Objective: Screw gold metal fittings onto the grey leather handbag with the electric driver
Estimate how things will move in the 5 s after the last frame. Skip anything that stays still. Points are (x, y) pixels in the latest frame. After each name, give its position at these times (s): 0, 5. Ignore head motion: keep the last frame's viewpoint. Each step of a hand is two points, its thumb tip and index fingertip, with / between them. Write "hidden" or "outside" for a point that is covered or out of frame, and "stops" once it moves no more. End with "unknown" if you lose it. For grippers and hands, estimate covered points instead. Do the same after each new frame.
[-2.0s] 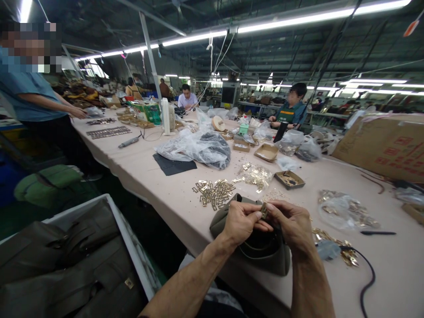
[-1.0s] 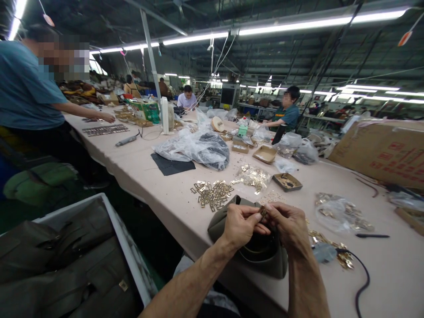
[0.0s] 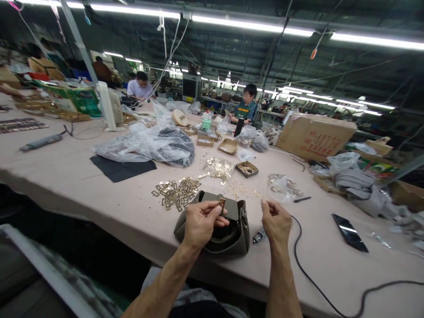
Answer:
grey leather handbag: (215, 226) (222, 217)
grey corded electric driver: (265, 232) (274, 195)
right hand: (262, 201)/(263, 205) (269, 191)/(272, 194)

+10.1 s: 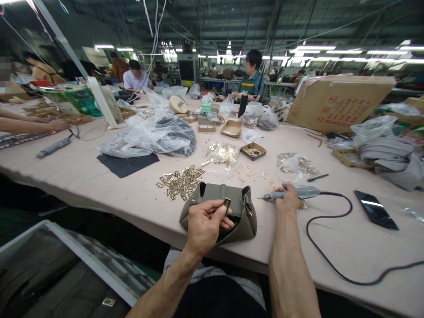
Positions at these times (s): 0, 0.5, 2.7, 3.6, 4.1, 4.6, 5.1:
grey leather handbag: (221, 212) (220, 212) (222, 217) (220, 210) (220, 211) (216, 213) (212, 220)
gold metal fitting: (227, 203) (226, 203) (215, 220) (217, 214) (217, 214) (217, 207) (219, 197)
grey corded electric driver: (293, 193) hidden (276, 188) (271, 186) (271, 185) (279, 186) (295, 190)
left hand: (229, 206)/(230, 204) (229, 206)/(229, 204) (216, 221)/(220, 222) (219, 214)/(222, 216) (220, 215)/(223, 218) (221, 208)/(222, 210) (220, 201)/(223, 204)

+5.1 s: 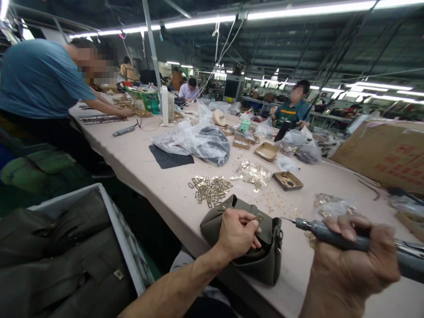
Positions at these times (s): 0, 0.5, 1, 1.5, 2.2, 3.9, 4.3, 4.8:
grey leather handbag: (246, 238) (243, 239) (242, 239) (242, 240) (241, 241) (248, 238) (261, 233) (264, 234)
gold metal fitting: (258, 218) (256, 219) (256, 220) (256, 220) (257, 221) (254, 212) (261, 208) (258, 219)
grey corded electric driver: (361, 245) (355, 252) (349, 254) (347, 259) (339, 239) hidden (323, 228) (316, 221)
left hand: (259, 223)/(261, 227) (257, 224)/(259, 231) (255, 225)/(258, 231) (257, 225)/(258, 231) (255, 226)/(258, 231) (258, 220)/(259, 207) (264, 215)/(266, 205) (259, 223)/(264, 219)
right hand: (369, 230)/(373, 241) (335, 226)/(330, 235) (314, 223)/(313, 232) (295, 225)/(301, 236) (277, 211)/(284, 229) unknown

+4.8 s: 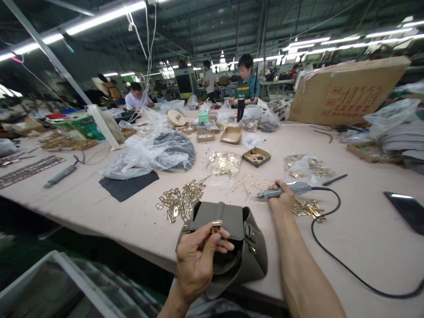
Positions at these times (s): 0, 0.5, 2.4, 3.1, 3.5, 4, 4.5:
grey leather handbag: (225, 244) (224, 244) (224, 245) (211, 258) (210, 265) stops
gold metal fitting: (216, 228) (217, 228) (217, 229) (211, 223) (210, 217) stops
grey corded electric driver: (286, 190) (283, 190) (284, 190) (291, 192) (311, 203) (294, 239) (280, 242)
left hand: (217, 233)/(223, 224) (218, 234)/(224, 226) (218, 234)/(223, 226) (210, 225)/(214, 228) (212, 220)/(211, 225) (214, 216)/(212, 222) (214, 216)/(211, 222)
right hand: (278, 182)/(282, 184) (275, 182)/(279, 186) (275, 180)/(278, 185) (283, 183)/(286, 185) (312, 197)/(316, 192) (274, 221)/(274, 222) (259, 224)/(262, 227)

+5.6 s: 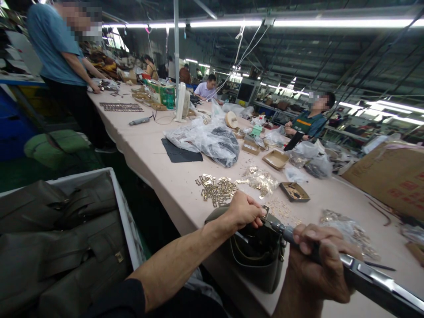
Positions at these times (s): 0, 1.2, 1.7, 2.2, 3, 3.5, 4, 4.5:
grey corded electric driver: (348, 268) (353, 271) (351, 262) (345, 243) (320, 226) (312, 224) (292, 217) (334, 220)
right hand: (321, 248)/(322, 251) (315, 240)/(315, 246) (308, 232)/(311, 240) (286, 221)/(291, 232) (265, 227)/(282, 231) (260, 229)/(277, 233) (253, 232)/(266, 231) (283, 209)/(292, 227)

